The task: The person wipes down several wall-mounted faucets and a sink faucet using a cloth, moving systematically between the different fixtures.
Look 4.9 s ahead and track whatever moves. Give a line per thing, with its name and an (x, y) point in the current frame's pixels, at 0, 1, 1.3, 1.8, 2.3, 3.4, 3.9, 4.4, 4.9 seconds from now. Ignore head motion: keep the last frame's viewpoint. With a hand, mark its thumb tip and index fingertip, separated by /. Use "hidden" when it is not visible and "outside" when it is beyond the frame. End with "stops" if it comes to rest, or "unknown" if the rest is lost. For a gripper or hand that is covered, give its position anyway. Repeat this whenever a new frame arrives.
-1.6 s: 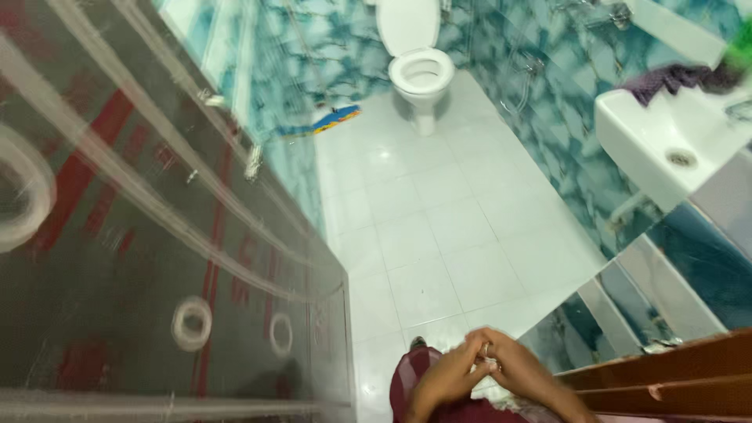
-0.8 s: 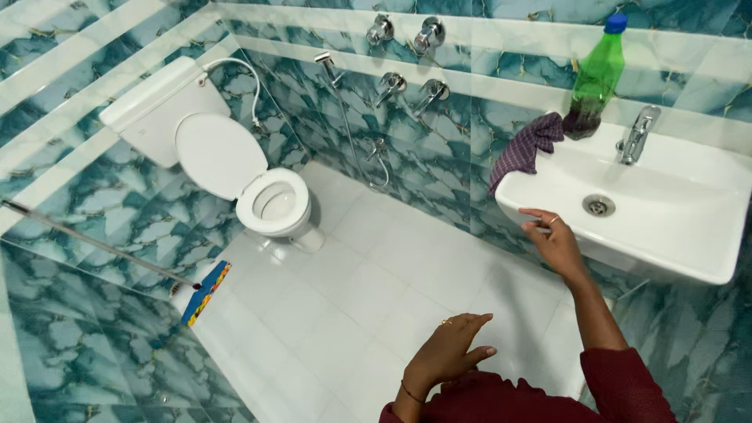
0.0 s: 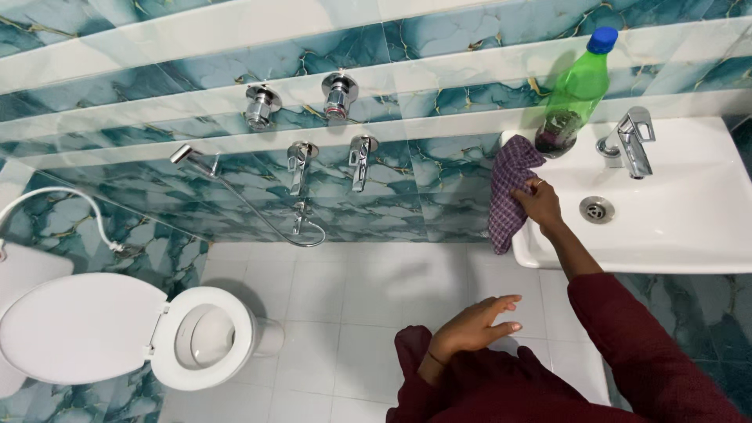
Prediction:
purple checkered cloth: (511, 188) (505, 222) (548, 209) (650, 140) (656, 108) (652, 171) (667, 80) (661, 133) (681, 139)
left hand: (517, 327)/(516, 300) (482, 227)/(453, 183) (535, 238)/(545, 225) (641, 172)/(661, 179) (637, 171)/(628, 121) (610, 203)/(620, 170) (639, 156)/(640, 107) (626, 204)/(618, 166) (680, 139)/(684, 111)
right hand: (514, 193)/(521, 194) (548, 225)/(554, 220) (572, 221)/(575, 212) (586, 236)/(672, 177) (659, 158)/(646, 120) (649, 208)/(648, 174) (664, 153)/(655, 111) (656, 197)/(636, 168) (667, 163)/(664, 147)

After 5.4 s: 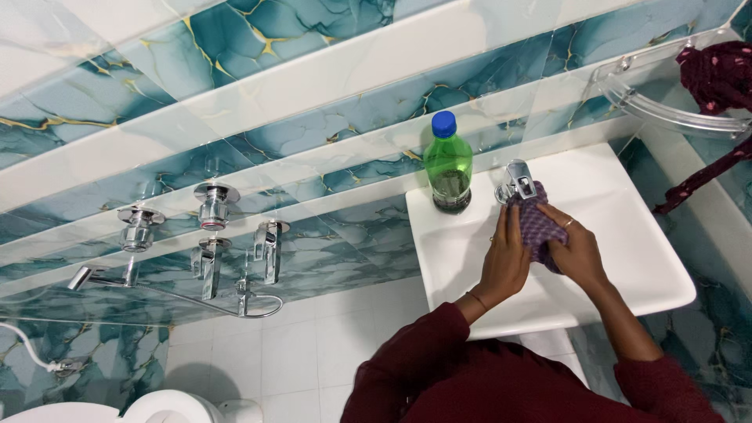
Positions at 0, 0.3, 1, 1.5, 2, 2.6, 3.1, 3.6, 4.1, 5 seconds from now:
purple checkered cloth: (539, 229) (529, 221) (536, 249) (401, 296) (187, 245) (195, 194) (193, 199) (188, 221) (209, 220) (194, 196)
left hand: (527, 247)/(511, 208) (518, 227)/(501, 199) (520, 260)/(515, 222) (380, 301)/(375, 266) (179, 270)/(172, 245) (193, 228)/(170, 211) (177, 216)/(167, 183) (181, 240)/(167, 219) (193, 214)/(189, 188) (167, 225)/(161, 189)
right hand: (553, 241)/(544, 205) (537, 229)/(536, 195) (538, 262)/(544, 230) (411, 301)/(408, 264) (239, 251)/(194, 241) (194, 222)/(163, 215) (227, 225)/(203, 184) (225, 250)/(188, 225) (232, 230)/(229, 204) (223, 218)/(214, 168)

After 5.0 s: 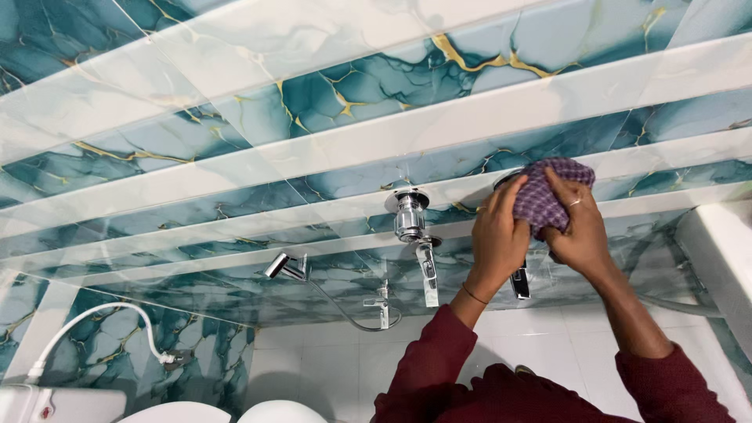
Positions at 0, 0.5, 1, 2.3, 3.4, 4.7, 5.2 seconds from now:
purple checkered cloth: (549, 194) (501, 226) (545, 192) (553, 264) (579, 305) (605, 329) (589, 387)
left hand: (527, 223)/(527, 182) (562, 212)/(555, 189) (497, 227)/(493, 205) (495, 251)/(501, 232) (533, 353)/(526, 265) (546, 309)/(559, 297) (547, 353)/(553, 351)
right hand: (556, 221)/(568, 165) (548, 227)/(544, 210) (509, 223)/(506, 209) (581, 247)/(562, 223) (611, 302)/(643, 239) (679, 336)/(656, 321) (607, 376)/(589, 353)

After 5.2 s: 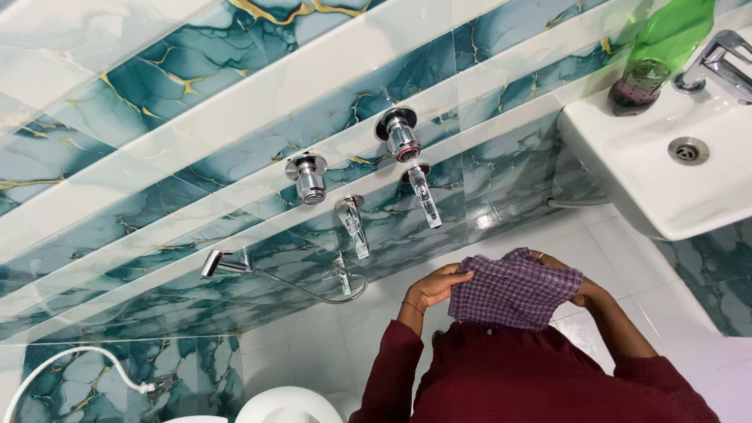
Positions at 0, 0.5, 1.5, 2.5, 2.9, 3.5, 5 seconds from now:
purple checkered cloth: (511, 290) (503, 268) (567, 190) (521, 227) (519, 219) (515, 199) (468, 207)
left hand: (471, 272)/(480, 270) (468, 241)/(463, 239) (497, 227)/(480, 178) (451, 213)/(454, 201) (458, 219)/(424, 197) (455, 213)/(439, 175) (410, 252)/(394, 204)
right hand: (521, 276)/(508, 262) (540, 226)/(521, 246) (593, 231)/(588, 217) (564, 205)/(553, 204) (567, 227)/(557, 202) (568, 204)/(567, 187) (517, 218)/(512, 190)

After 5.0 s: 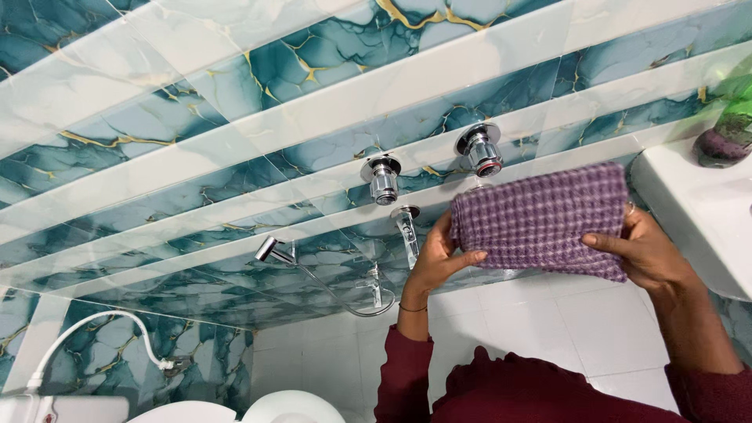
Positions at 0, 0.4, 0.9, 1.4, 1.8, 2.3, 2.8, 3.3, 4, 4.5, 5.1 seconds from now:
purple checkered cloth: (541, 221) (522, 249) (499, 243) (486, 154) (479, 152) (495, 146) (485, 149) (477, 134) (491, 169) (493, 188) (487, 198)
left hand: (479, 256)/(467, 209) (439, 231)/(462, 217) (456, 249)/(447, 209) (448, 161)/(428, 141) (463, 179)/(429, 150) (474, 165)/(493, 126) (468, 165)/(479, 128) (461, 164)/(465, 126) (471, 199)/(482, 169) (476, 207)/(488, 192) (466, 219)/(474, 186)
right hand: (588, 238)/(585, 211) (565, 237)/(559, 233) (559, 225)/(548, 188) (526, 133)/(524, 121) (530, 164)/(497, 132) (520, 158)/(513, 123) (495, 154)/(490, 134) (496, 127)/(480, 105) (529, 191)/(511, 161) (523, 201)/(510, 186) (520, 206)/(495, 186)

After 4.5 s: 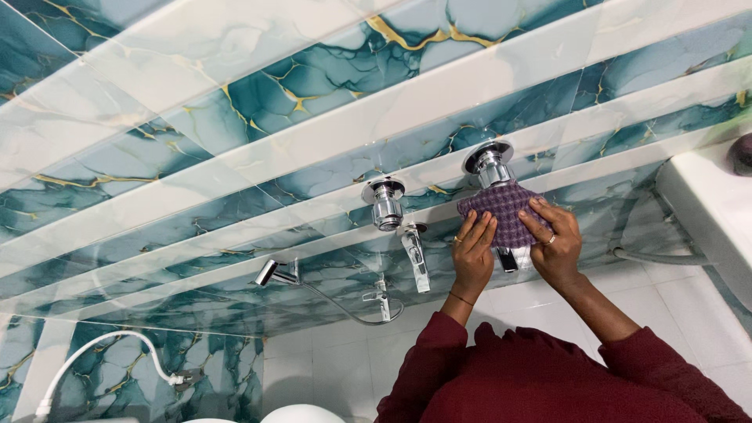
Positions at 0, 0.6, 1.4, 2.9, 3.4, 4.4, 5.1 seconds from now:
purple checkered cloth: (503, 214) (496, 222) (503, 258) (494, 215) (511, 213) (521, 222) hidden
left hand: (485, 233)/(497, 219) (473, 244)/(482, 210) (478, 271)/(486, 241) (462, 240)/(468, 211) (492, 209)/(496, 202) (512, 221)/(521, 204) (535, 218)/(528, 208)
right hand: (536, 229)/(521, 214) (532, 231)/(505, 210) (529, 249)/(506, 234) (524, 212)/(512, 201) (513, 216)/(508, 209) (509, 226)/(512, 223) (506, 233)/(503, 219)

